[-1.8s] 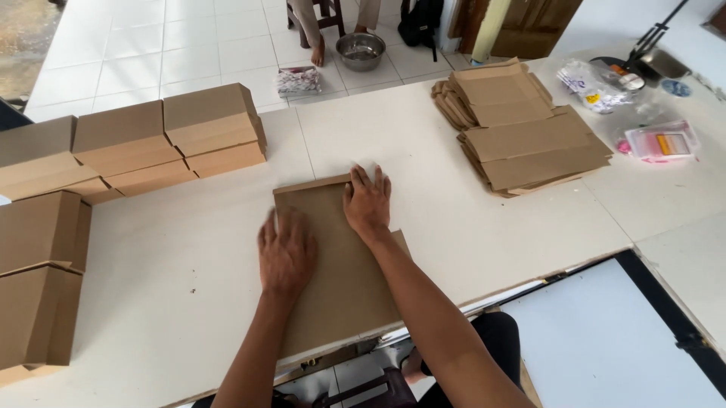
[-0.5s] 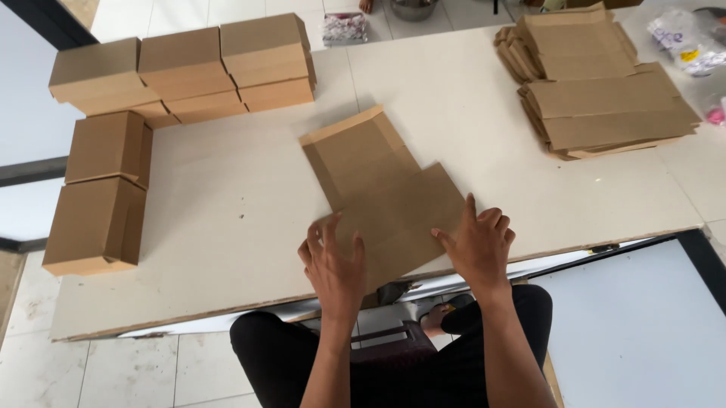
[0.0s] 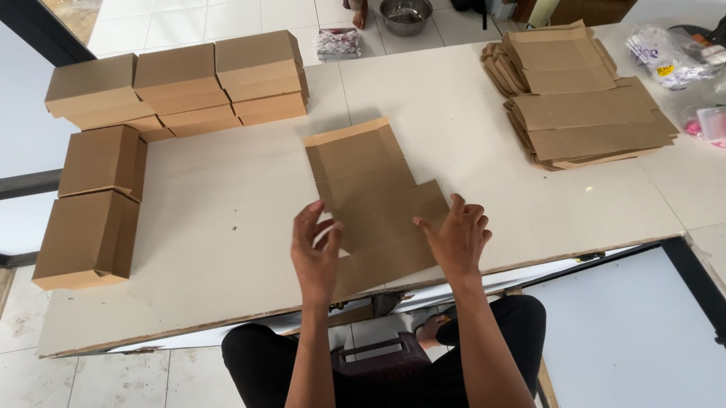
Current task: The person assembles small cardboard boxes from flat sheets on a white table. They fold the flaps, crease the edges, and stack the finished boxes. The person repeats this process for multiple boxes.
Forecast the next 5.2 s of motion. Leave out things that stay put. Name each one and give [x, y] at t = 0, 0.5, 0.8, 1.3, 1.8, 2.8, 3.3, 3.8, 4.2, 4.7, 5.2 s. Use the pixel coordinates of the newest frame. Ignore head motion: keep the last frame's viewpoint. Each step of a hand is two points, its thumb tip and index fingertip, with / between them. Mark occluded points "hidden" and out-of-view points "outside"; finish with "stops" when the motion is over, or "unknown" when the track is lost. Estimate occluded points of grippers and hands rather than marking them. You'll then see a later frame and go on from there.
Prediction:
brown cardboard box blank: [374, 210] [370, 206] [368, 204] [372, 202] [368, 204] [368, 206] [370, 208] [372, 206] [369, 190] [370, 190] [372, 183]
left hand: [338, 225]/[320, 200] [347, 246]/[333, 210] [336, 236]/[329, 202] [334, 230]/[330, 198] [345, 235]/[326, 192] [363, 242]/[326, 188] [347, 227]/[327, 196] [364, 230]/[333, 193] [369, 218]/[325, 171] [349, 186]/[338, 177] [339, 178]/[337, 158]
right hand: [421, 221]/[453, 201] [409, 210]/[421, 199] [407, 215]/[407, 196] [407, 212]/[406, 189] [410, 203]/[403, 176] [403, 216]/[412, 169] [417, 207]/[416, 176] [401, 187]/[409, 174] [394, 178]/[406, 161] [397, 186]/[401, 164] [411, 175]/[421, 144]

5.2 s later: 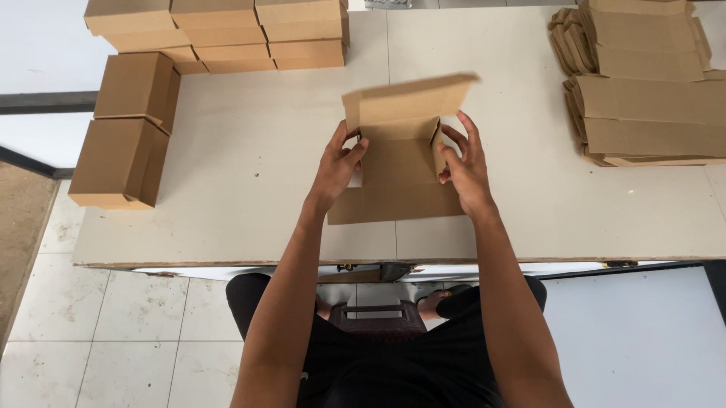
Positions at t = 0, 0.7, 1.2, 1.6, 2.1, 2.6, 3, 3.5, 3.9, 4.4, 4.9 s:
brown cardboard box blank: [399, 150] [403, 166] [400, 165] [401, 166] [400, 164] [407, 150] [406, 145] [411, 138] [407, 137] [411, 154] [407, 158]
left hand: [366, 139]/[367, 117] [340, 174]/[342, 128] [348, 230]/[344, 195] [342, 225]/[331, 194] [343, 206]/[332, 173] [350, 146]/[346, 139] [363, 133]/[348, 119] [387, 140]/[363, 115] [375, 136]/[369, 122] [352, 136]/[370, 116] [374, 188]/[363, 130]
right hand: [442, 147]/[459, 115] [472, 166]/[438, 134] [464, 179]/[437, 141] [455, 145]/[447, 124] [448, 142]/[444, 122] [458, 146]/[467, 111] [490, 169]/[509, 156] [465, 150]/[478, 146] [451, 154]/[463, 142] [459, 155]/[461, 118] [471, 157]/[453, 142]

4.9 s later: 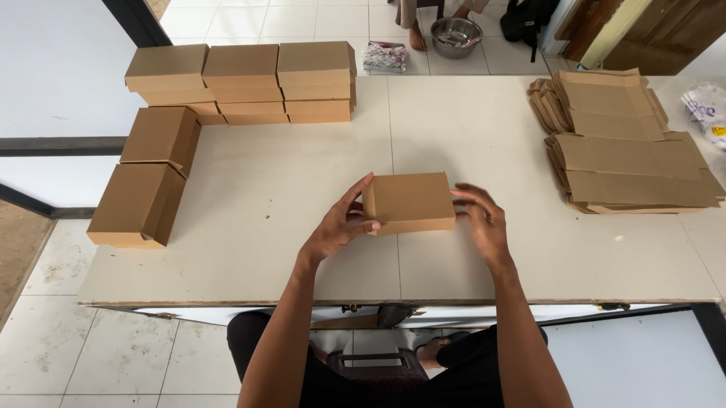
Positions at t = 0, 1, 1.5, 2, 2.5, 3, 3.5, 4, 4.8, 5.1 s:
brown cardboard box blank: [411, 203] [403, 197] [405, 198] [407, 197] [410, 202] [411, 202] [411, 215] [410, 229] [356, 202] [167, 126]
left hand: [382, 230]/[371, 177] [374, 218]/[368, 193] [371, 211]/[366, 181] [369, 208]/[373, 198] [398, 219]/[399, 187] [397, 226]/[394, 190] [382, 249]/[393, 201] [374, 265]/[390, 208] [328, 249]/[321, 193] [178, 173]/[127, 131]
right hand: [468, 203]/[452, 189] [442, 195]/[432, 171] [442, 195]/[434, 172] [438, 196]/[432, 172] [428, 204]/[421, 179] [426, 234]/[419, 196] [428, 250]/[419, 208] [440, 267]/[424, 228] [461, 243]/[461, 204] [451, 243]/[446, 221]

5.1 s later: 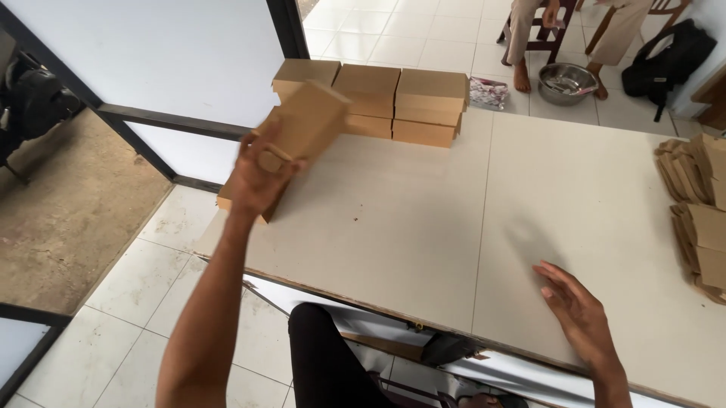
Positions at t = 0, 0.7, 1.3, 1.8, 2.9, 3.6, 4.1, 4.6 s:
brown cardboard box blank: [304, 125] [272, 115] stops
brown cardboard box blank: [712, 213] [712, 213] [712, 213] outside [564, 268] [553, 253] [540, 223] [521, 215]
left hand: [302, 165]/[274, 124] [287, 139]/[252, 114] [310, 173]/[277, 142] [376, 254]/[374, 231] [428, 309]/[431, 276] [427, 326]/[428, 301] [470, 335]/[452, 284] [481, 304]/[475, 262]
right hand: [543, 291]/[539, 267] [556, 281]/[548, 268] [563, 280]/[558, 268] [704, 289]/[711, 278] [516, 284]/[526, 248] [540, 346]/[575, 318] [481, 331]/[511, 293] [481, 310]/[489, 272]

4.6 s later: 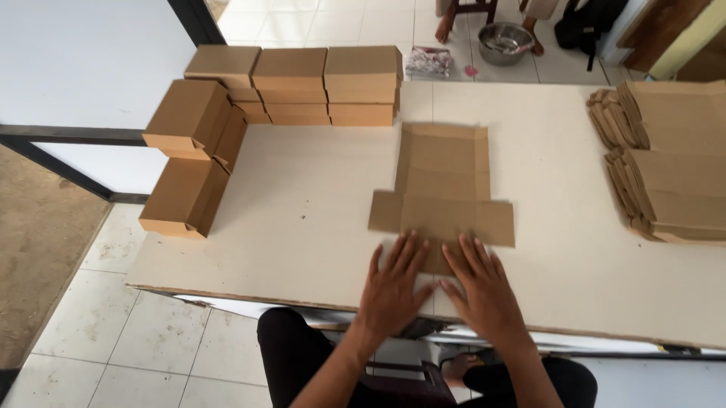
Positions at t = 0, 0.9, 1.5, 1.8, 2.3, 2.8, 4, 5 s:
brown cardboard box blank: [442, 202] [460, 210] [449, 205] [457, 198] [445, 191] [451, 204] [439, 191] [434, 189]
left hand: [439, 283]/[428, 240] [433, 291]/[445, 288] [401, 226]/[375, 205] [424, 211]/[418, 190] [430, 236]/[422, 211] [429, 236]/[426, 217] [430, 208]/[430, 206] [429, 173]/[415, 152]
right hand: [442, 286]/[445, 247] [436, 294]/[434, 287] [490, 227]/[511, 228] [464, 210]/[461, 207] [439, 225]/[443, 227] [441, 220]/[445, 216] [433, 202]/[441, 212] [437, 172]/[448, 153]

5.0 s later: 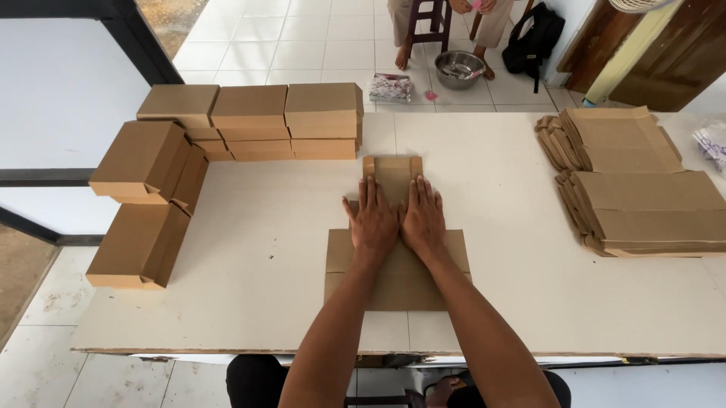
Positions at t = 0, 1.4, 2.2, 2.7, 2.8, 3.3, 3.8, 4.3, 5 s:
brown cardboard box blank: [396, 231] [402, 272] [401, 271] [400, 271] [400, 269] [402, 271] [399, 270] [383, 273] [382, 261]
left hand: [395, 205]/[380, 185] [392, 214]/[403, 190] [377, 223]/[364, 201] [370, 221]/[354, 196] [362, 229]/[346, 201] [389, 256]/[386, 246] [350, 272]/[340, 252] [329, 321]/[314, 292] [339, 291]/[335, 258]
right hand: [402, 203]/[412, 184] [415, 211]/[407, 183] [427, 222]/[442, 210] [417, 220]/[440, 196] [440, 224]/[461, 208] [405, 248]/[407, 247] [445, 264]/[461, 254] [442, 299]/[469, 281] [439, 291]/[448, 274]

